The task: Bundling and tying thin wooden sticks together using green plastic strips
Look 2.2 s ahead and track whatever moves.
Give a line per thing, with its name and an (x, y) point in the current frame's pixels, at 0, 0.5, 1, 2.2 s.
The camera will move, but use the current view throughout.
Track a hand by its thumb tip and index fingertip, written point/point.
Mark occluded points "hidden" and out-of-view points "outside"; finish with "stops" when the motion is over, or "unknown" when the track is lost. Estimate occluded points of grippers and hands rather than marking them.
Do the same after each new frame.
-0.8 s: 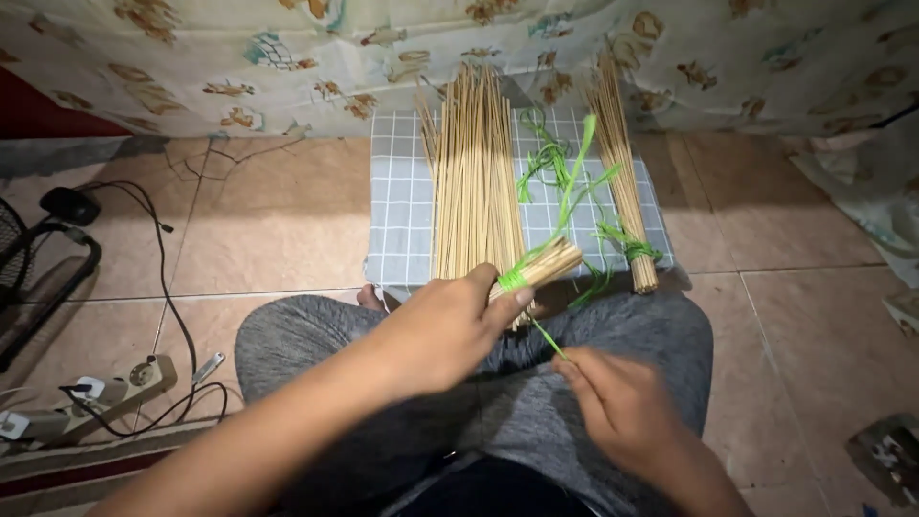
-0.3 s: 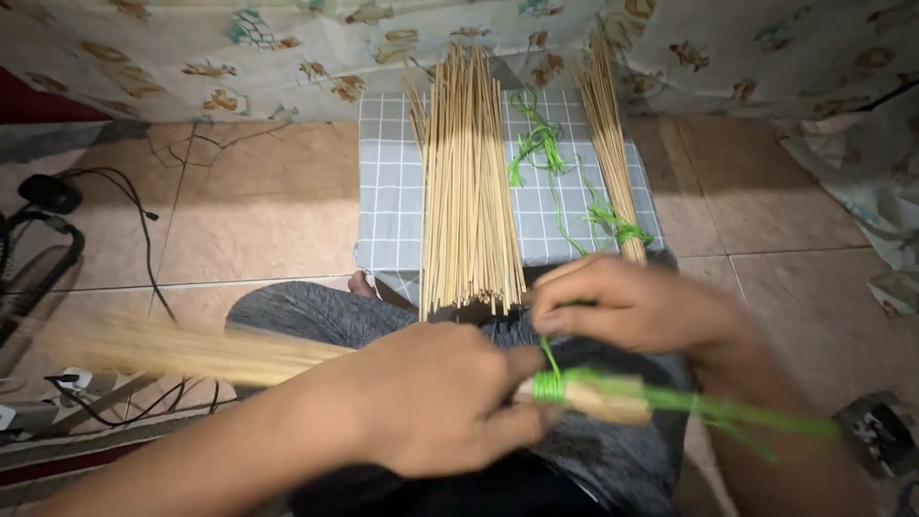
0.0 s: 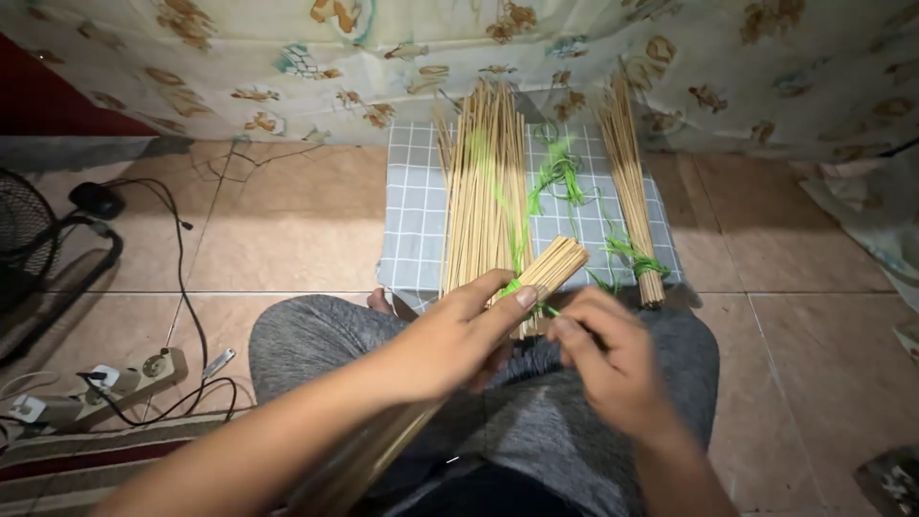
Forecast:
bundle of thin wooden sticks: (438, 385) (477, 371) (481, 362) (471, 361)
green plastic strip: (517, 293) (543, 315) (537, 272) (533, 299)
left hand: (529, 294)/(529, 306) (540, 294)/(549, 311) (533, 254)/(538, 261) (531, 240)/(521, 248)
right hand: (562, 327)/(558, 349) (588, 309)/(577, 307) (571, 286)/(557, 255) (527, 276)/(513, 275)

